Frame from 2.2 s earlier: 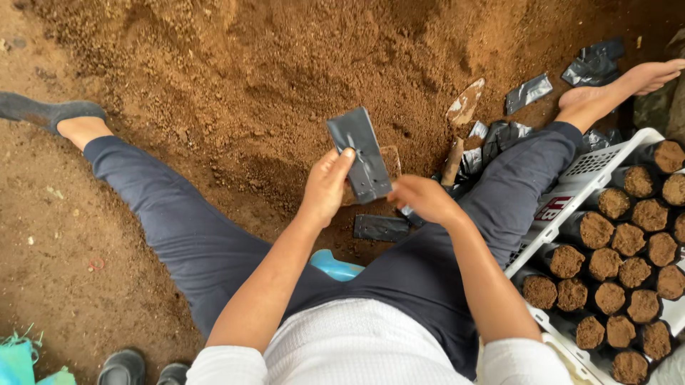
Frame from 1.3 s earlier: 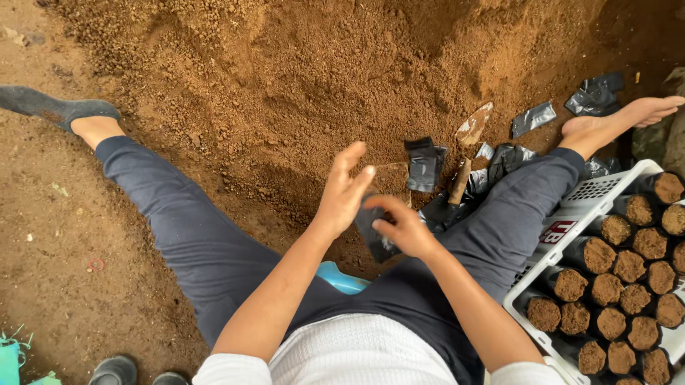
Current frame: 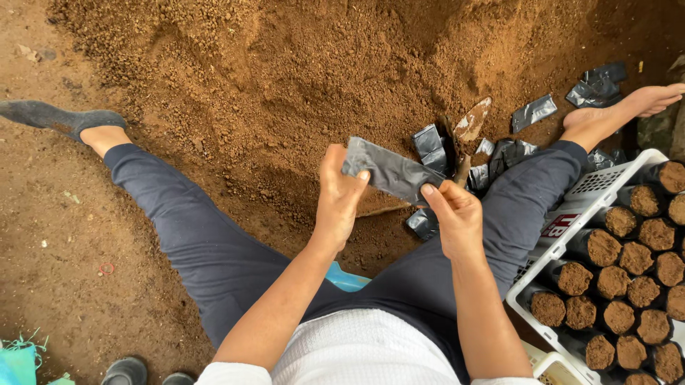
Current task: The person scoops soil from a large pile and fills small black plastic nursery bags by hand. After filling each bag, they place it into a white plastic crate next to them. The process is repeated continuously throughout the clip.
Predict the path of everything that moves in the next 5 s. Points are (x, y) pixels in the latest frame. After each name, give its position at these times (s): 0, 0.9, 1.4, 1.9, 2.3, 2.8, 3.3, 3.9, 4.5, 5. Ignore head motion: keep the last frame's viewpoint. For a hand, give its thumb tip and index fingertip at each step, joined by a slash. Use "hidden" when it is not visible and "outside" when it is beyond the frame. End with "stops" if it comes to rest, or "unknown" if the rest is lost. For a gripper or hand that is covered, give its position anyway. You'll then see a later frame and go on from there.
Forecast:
black plastic nursery bag: (392, 171) (399, 178) (386, 178) (384, 183) (380, 171) (386, 162) (376, 166) (373, 170) (373, 159) (341, 175)
left hand: (361, 176)/(345, 152) (367, 187)/(361, 174) (388, 184)/(360, 176) (370, 179)/(348, 189) (363, 168)/(352, 178) (372, 173)/(362, 157) (362, 164)/(344, 166) (359, 171)/(340, 179) (357, 175)/(346, 168) (327, 174)/(331, 162)
right hand: (427, 188)/(424, 191) (432, 186)/(441, 189) (400, 180)/(416, 175) (403, 174)/(420, 189) (390, 177)/(409, 175) (386, 172)/(395, 160) (398, 160)/(413, 156) (392, 165)/(407, 177) (396, 168)/(404, 159) (398, 128)/(387, 131)

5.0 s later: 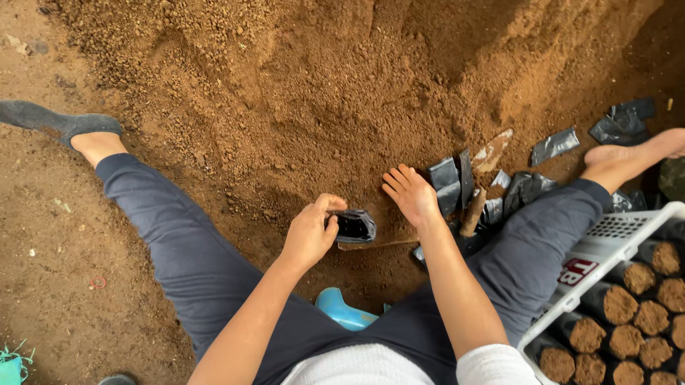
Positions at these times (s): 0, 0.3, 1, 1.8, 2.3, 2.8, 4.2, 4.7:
black plastic nursery bag: (352, 226) (340, 203) (327, 170) (365, 188) (352, 192) (368, 204) (366, 223) (361, 223)
left hand: (336, 217)/(340, 205) (319, 210)/(333, 202) (315, 178)/(319, 160) (336, 185)/(343, 169) (333, 210)/(343, 172) (352, 226)/(361, 191) (354, 242)/(361, 209) (349, 241)/(354, 208)
right hand: (411, 164)/(399, 162) (413, 122)/(400, 144) (413, 108)/(388, 103) (396, 158)/(389, 151) (403, 187)/(392, 180) (382, 205)/(379, 195) (362, 232)/(361, 222) (410, 238)/(419, 232)

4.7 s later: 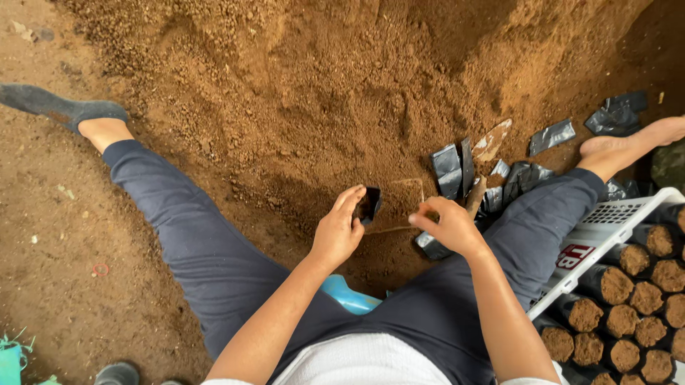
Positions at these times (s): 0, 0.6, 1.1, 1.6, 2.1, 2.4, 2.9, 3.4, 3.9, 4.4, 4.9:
black plastic nursery bag: (367, 204) (352, 206) (371, 196) (370, 196) (370, 197) (374, 190) (375, 202) (369, 213) (381, 217) (375, 217) (382, 217)
left hand: (356, 222)/(361, 189) (346, 227)/(353, 194) (366, 207)/(371, 179) (362, 206)/(368, 179) (355, 205)/(369, 183) (358, 201)/(369, 181) (340, 179)/(361, 174) (319, 179)/(369, 188) (332, 205)/(365, 189) (316, 195)/(368, 187) (329, 194)/(368, 187)
right hand: (415, 220)/(422, 215) (345, 151)/(363, 129) (409, 141)/(402, 138) (396, 138)/(392, 153) (386, 212)/(382, 203) (363, 210)/(363, 199) (374, 198)/(373, 198) (383, 211)/(372, 205) (393, 206)/(389, 208) (379, 238)/(401, 226) (394, 211)/(390, 205)

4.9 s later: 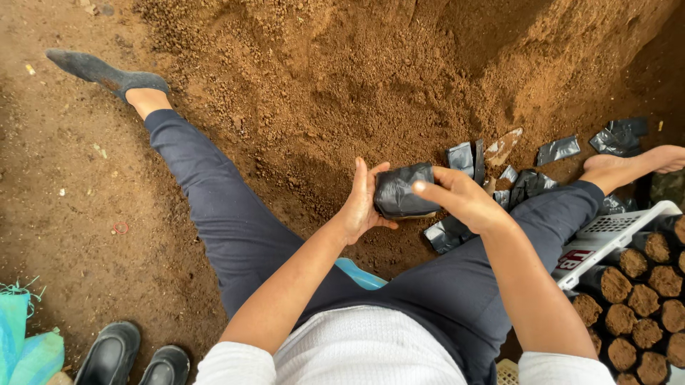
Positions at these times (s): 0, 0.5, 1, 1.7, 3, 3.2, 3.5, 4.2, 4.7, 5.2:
black plastic nursery bag: (404, 191) (409, 189) (471, 214) (393, 174) (398, 175) (397, 177) (393, 176) (396, 178) (395, 175) (390, 173)
left hand: (359, 162)/(390, 168) (360, 166)/(400, 162) (420, 244)/(438, 223) (376, 125)/(378, 128) (400, 173)/(397, 171) (388, 175)/(386, 172) (382, 178)/(378, 172) (379, 176)/(373, 176) (380, 171)/(396, 162) (383, 173)/(398, 149)
right hand: (416, 184)/(412, 181) (413, 183)/(409, 182) (470, 205)/(470, 209) (378, 184)/(388, 177) (470, 116)/(443, 112) (450, 115)/(427, 119) (429, 122)/(420, 131) (422, 189)/(415, 172) (417, 195)/(412, 172) (400, 199)/(393, 189)

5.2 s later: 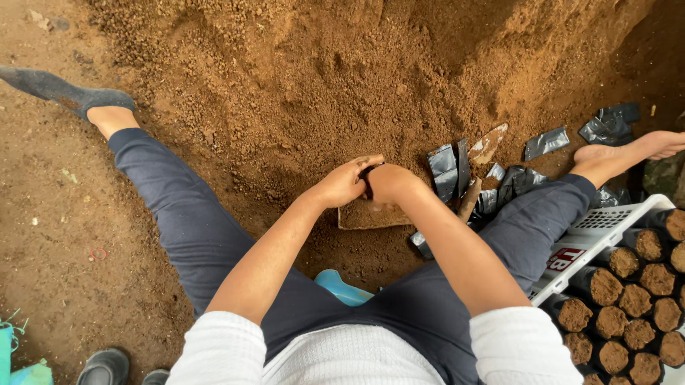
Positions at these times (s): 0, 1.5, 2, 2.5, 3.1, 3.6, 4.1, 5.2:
black plastic nursery bag: (370, 181) (371, 184) (372, 182) (370, 183) (372, 192) (371, 196) stops
left hand: (360, 184)/(376, 158) (381, 199)/(384, 209) (361, 194)/(364, 206) (359, 177)/(351, 186) (358, 186)/(352, 200) (360, 141)/(337, 133) (363, 156)/(362, 153) (363, 196)/(351, 199)
right hand: (381, 210)/(373, 198) (400, 202)/(385, 196) (399, 202)/(390, 186) (386, 183)/(392, 192) (388, 194)/(396, 202) (388, 143)/(397, 133) (427, 133)/(408, 131) (385, 187)/(390, 192)

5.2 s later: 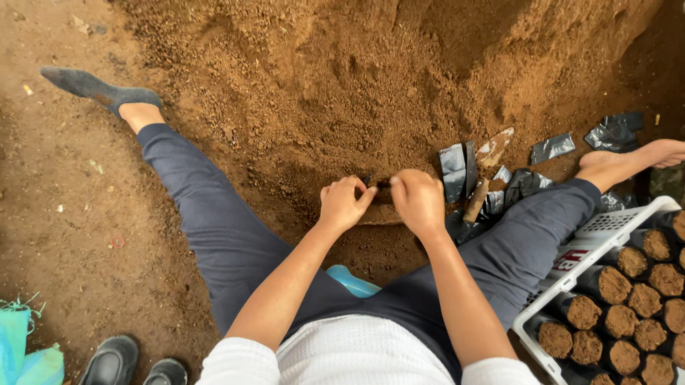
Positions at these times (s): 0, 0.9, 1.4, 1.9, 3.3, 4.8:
black plastic nursery bag: (379, 190) (381, 193) (379, 198) (380, 190) (472, 210) outside
left hand: (374, 190)/(363, 195) (365, 192)/(362, 194) (364, 199)/(360, 206) (346, 164)/(378, 166) (436, 186)/(465, 190) (597, 297)/(597, 298)
right hand: (396, 180)/(401, 186) (399, 195)/(405, 205) (397, 198)/(400, 199) (409, 181)/(404, 175) (456, 220)/(501, 168) outside/(680, 373)

